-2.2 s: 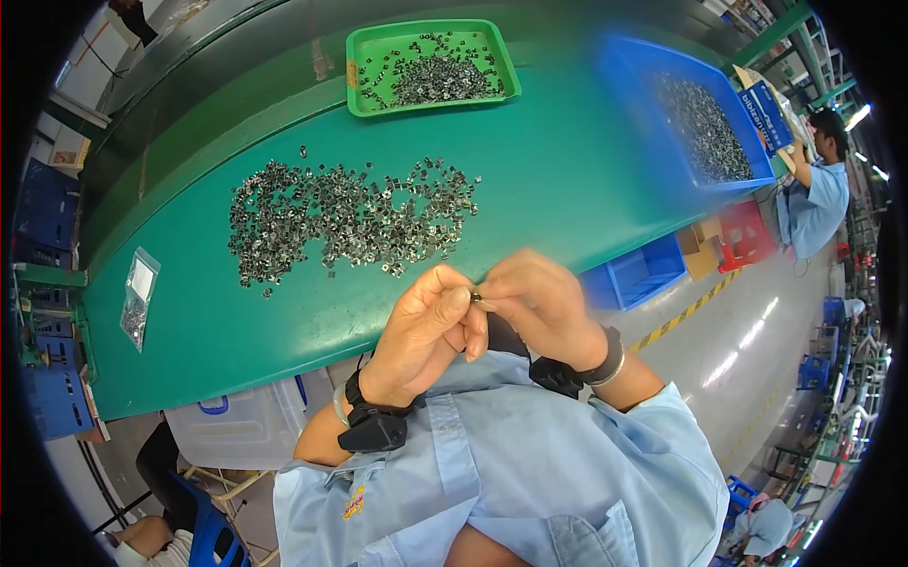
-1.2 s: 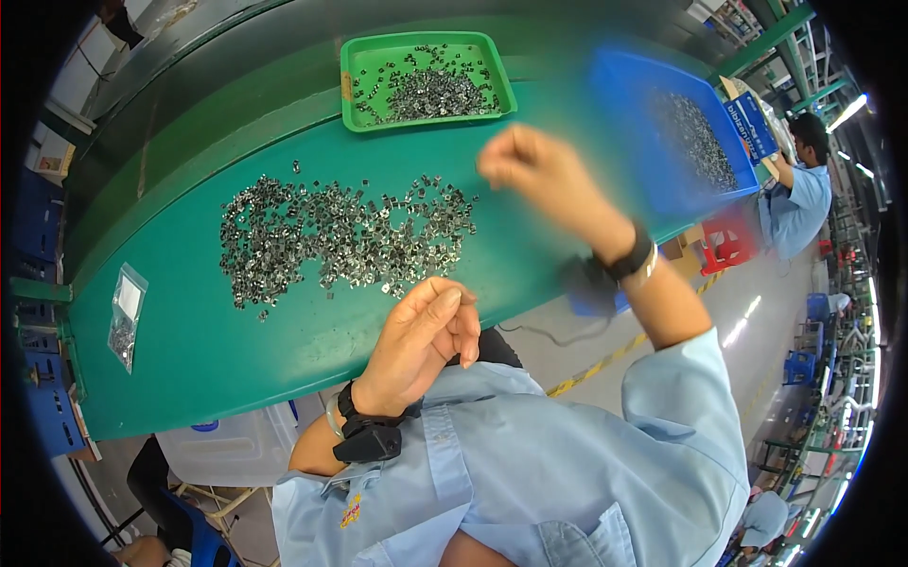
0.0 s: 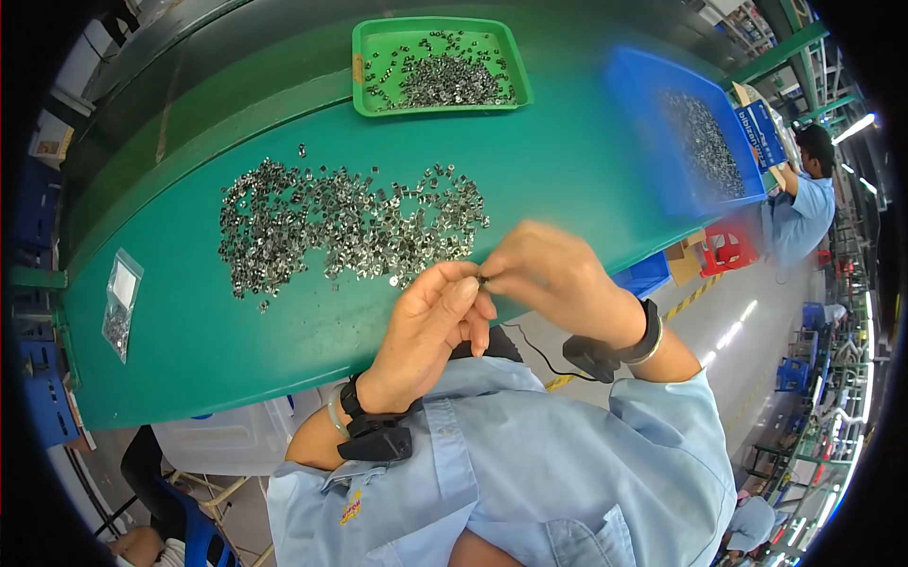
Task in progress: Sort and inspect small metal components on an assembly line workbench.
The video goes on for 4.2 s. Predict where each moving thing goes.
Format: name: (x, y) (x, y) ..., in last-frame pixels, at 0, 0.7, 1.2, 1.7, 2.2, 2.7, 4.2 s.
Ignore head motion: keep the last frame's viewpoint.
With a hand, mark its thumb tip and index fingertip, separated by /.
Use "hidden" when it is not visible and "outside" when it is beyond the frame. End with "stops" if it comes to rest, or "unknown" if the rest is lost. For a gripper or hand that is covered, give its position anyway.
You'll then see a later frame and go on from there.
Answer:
small dark metal component: (481, 279) (478, 300) (479, 295) (486, 313) (497, 313) (493, 313) hidden
left hand: (462, 279)/(481, 277) (460, 293)/(474, 300) (465, 297)/(477, 299) (473, 307)/(476, 315) (474, 302)/(488, 307) (476, 308)/(481, 314) (457, 297)/(477, 291)
right hand: (497, 282)/(495, 267) (492, 308)/(496, 294) (488, 309)/(491, 298) (493, 323)/(496, 312) (504, 316)/(512, 306) (497, 318)/(503, 313) (495, 206)/(488, 195)

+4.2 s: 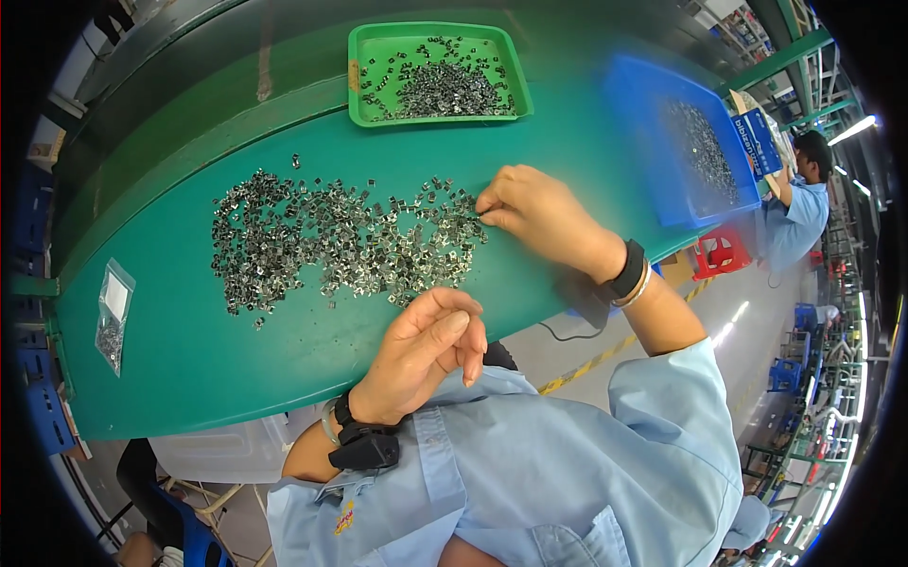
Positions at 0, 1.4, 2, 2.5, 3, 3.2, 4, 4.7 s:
small dark metal component: (477, 215) (482, 325) (496, 327) (495, 327) (489, 320) (482, 312) hidden hidden
small dark metal component: hidden hidden hidden hidden hidden hidden (458, 192) (489, 221)
left hand: (455, 315)/(475, 308) (466, 320)/(475, 324) (475, 317)/(488, 322) (478, 322)/(481, 327) (470, 310)/(479, 322) (460, 303)/(474, 309) (456, 307)/(472, 301) (451, 293)/(471, 285)
right hand: (492, 218)/(485, 207) (488, 332)/(492, 319) (502, 331)/(509, 321) (501, 334)/(505, 328) (495, 323)/(500, 318) (491, 315)/(496, 306) (471, 193)/(464, 182) (496, 233)/(491, 208)

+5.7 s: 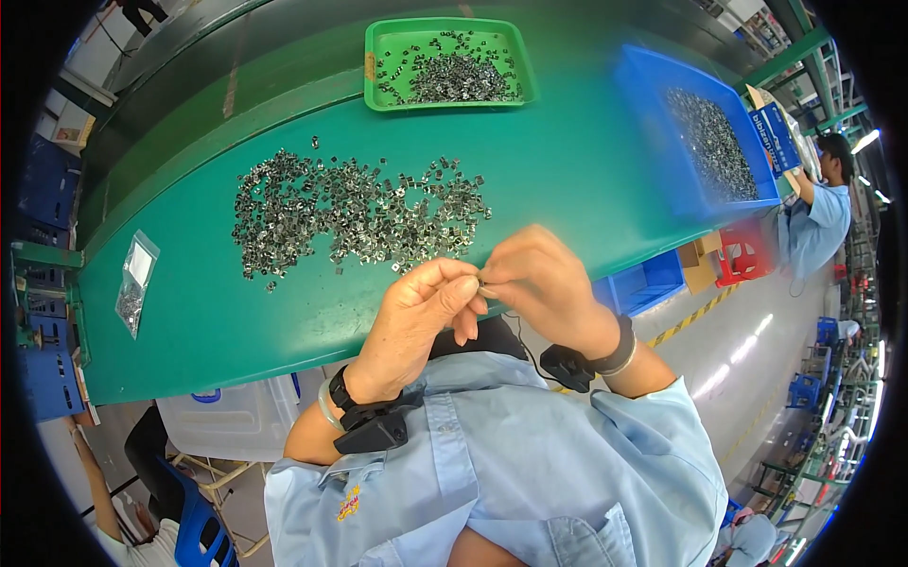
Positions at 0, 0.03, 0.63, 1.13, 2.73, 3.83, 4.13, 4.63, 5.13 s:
small dark metal component: (480, 279) (478, 279) (477, 282) (478, 284) (482, 293) (488, 296) (489, 295) (493, 150) hidden
left hand: (464, 277)/(475, 282) (464, 277)/(475, 282) (460, 279)/(476, 283) (463, 285)/(474, 284) (467, 286)/(474, 292) (473, 286)/(477, 298) (472, 284)/(478, 295) (446, 264)/(461, 263) (452, 277)/(467, 271)
right hand: (486, 291)/(490, 277) (486, 291)/(491, 277) (491, 291)/(494, 278) (487, 296)/(493, 280) (491, 301)/(492, 290) (493, 303)/(496, 296) (495, 301)/(501, 294) (503, 158)/(505, 150) (503, 175)/(504, 163)

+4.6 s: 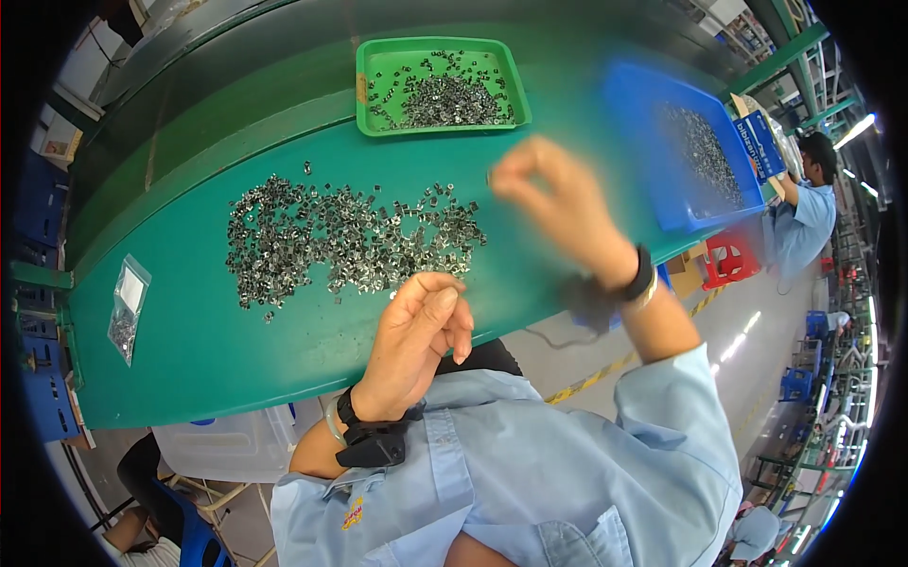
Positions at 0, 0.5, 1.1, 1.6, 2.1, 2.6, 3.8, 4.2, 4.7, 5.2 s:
small dark metal component: hidden (475, 208) (485, 201) (472, 278) (473, 308) (474, 310) (487, 326) (491, 325) (485, 310) (489, 235)
left hand: (446, 292)/(460, 290) (452, 305)/(466, 298) (450, 302)/(464, 295) (448, 293)/(468, 286) (457, 305)/(471, 305) (459, 310)/(468, 309) (468, 315)/(475, 323) (475, 315)/(478, 324) (467, 299)/(474, 311) (449, 284)/(467, 284)
right hand: (500, 185)/(501, 177) (497, 199)/(498, 186) (495, 209)/(489, 196) (480, 288)/(478, 269) (486, 315)/(487, 301) (486, 321)/(486, 309) (496, 331)/(502, 323) (496, 332)/(501, 324) (491, 314)/(496, 308) (496, 222)/(498, 217)

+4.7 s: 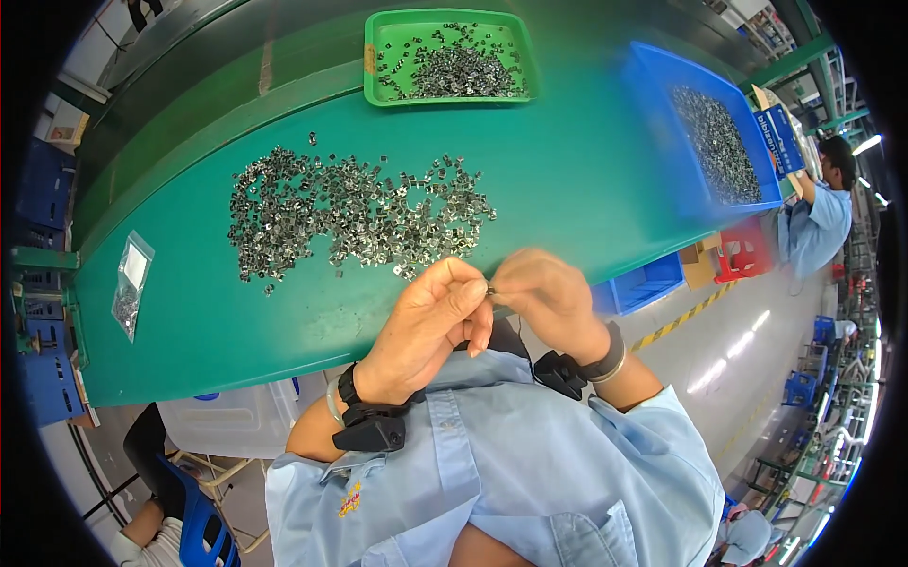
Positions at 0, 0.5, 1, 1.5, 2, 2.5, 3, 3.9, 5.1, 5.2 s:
small dark metal component: (491, 289) (497, 211) hidden hidden hidden hidden hidden hidden hidden hidden
small dark metal component: hidden hidden hidden (497, 198) (479, 262) (483, 275) (485, 289) (495, 297) (492, 291) (489, 287)
left hand: (472, 278)/(479, 290) (454, 261)/(473, 262) unknown
right hand: (497, 294)/(502, 288) (505, 198)/(507, 193) (495, 165)/(487, 153) (506, 211)/(500, 198) (486, 275)/(488, 257) (491, 288)/(494, 271) (496, 298)/(501, 287) (502, 306)/(509, 297) (497, 298)/(505, 290) (495, 290)/(502, 282)

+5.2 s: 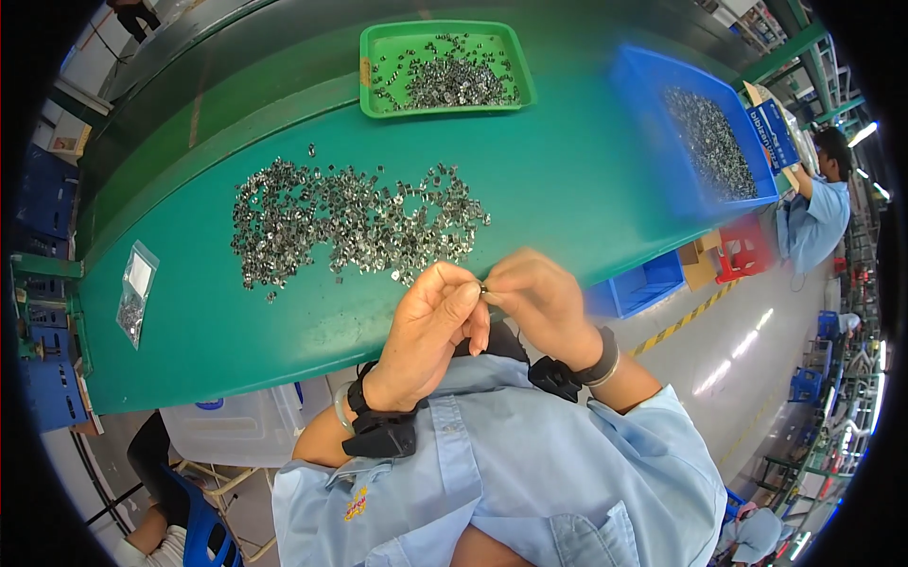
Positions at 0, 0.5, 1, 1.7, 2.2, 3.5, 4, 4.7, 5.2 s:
small dark metal component: hidden hidden (469, 191) (464, 261) (470, 276) (484, 300) (486, 299) (489, 224) hidden
left hand: (462, 283)/(474, 287) (441, 278)/(458, 273) (451, 285)/(467, 277) (452, 269)/(463, 264) (457, 281)/(465, 277) (463, 289)/(477, 293) (470, 289)/(474, 298) (456, 273)/(471, 272) (452, 284)/(469, 279)
right hand: (490, 292)/(496, 284) (493, 62)/(496, 58) (480, 196)/(478, 185) (480, 267)/(479, 253) (483, 284)/(484, 270) (492, 305)/(497, 295) (489, 306)/(496, 297) (496, 220)/(499, 210) (509, 196)/(509, 182)

